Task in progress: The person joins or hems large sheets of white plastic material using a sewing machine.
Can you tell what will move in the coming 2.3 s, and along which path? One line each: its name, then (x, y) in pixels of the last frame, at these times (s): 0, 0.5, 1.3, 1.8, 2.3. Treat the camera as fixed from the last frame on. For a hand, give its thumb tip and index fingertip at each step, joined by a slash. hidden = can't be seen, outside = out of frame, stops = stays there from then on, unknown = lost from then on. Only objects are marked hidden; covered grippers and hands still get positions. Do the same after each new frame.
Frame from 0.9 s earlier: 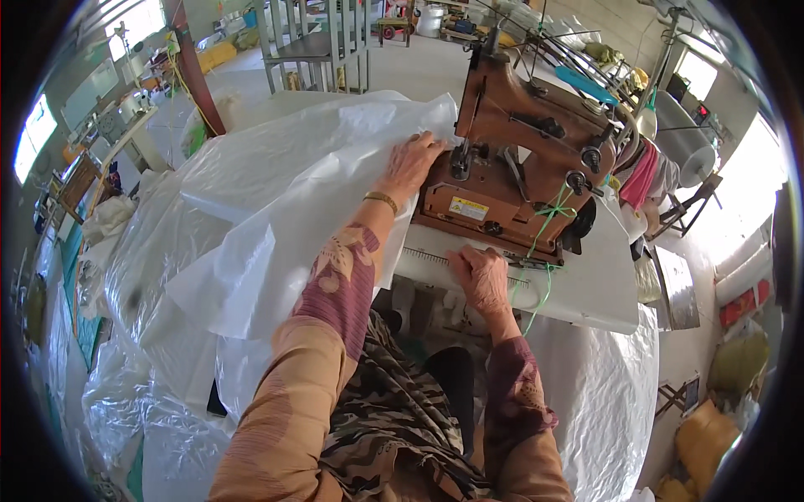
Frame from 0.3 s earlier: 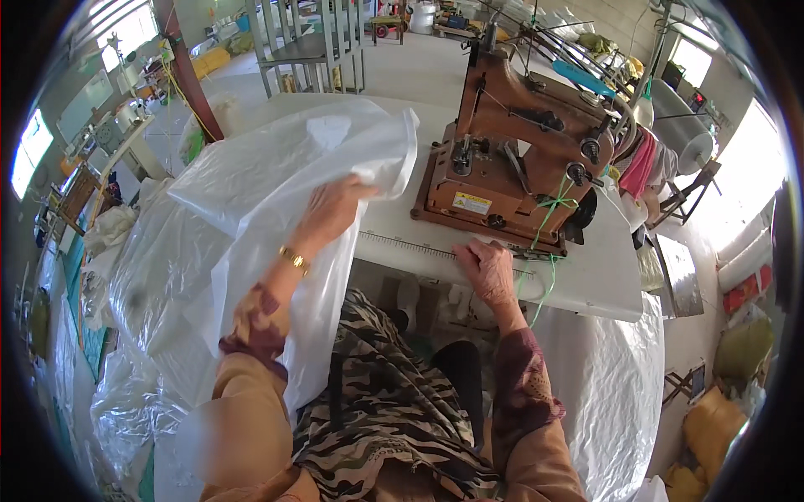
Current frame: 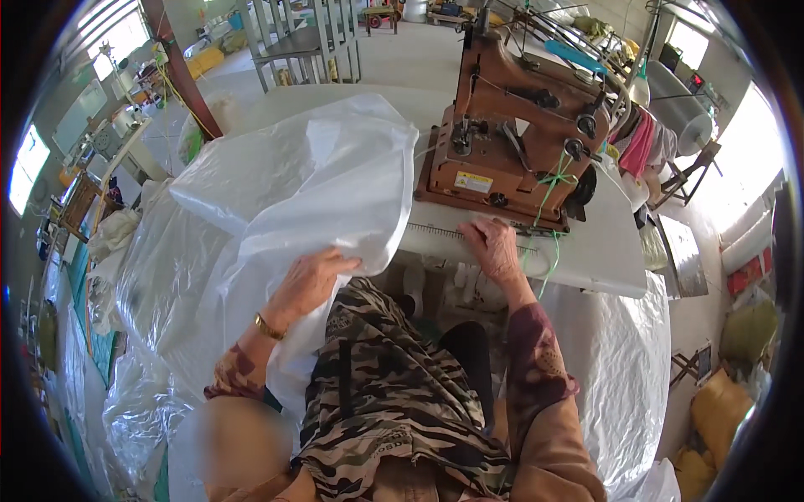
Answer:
white plastic sheet: (308, 201) (318, 231) (309, 265) (309, 269) (318, 276)
left hand: (336, 273)/(358, 264) (331, 345)/(351, 336) (294, 378)/(300, 375) (297, 385)/(300, 373) (333, 332)/(341, 312)
right hand: (463, 230)/(471, 229) (445, 217)/(442, 171) (470, 259)/(475, 256) (527, 312)/(529, 308) (451, 291)/(449, 288)

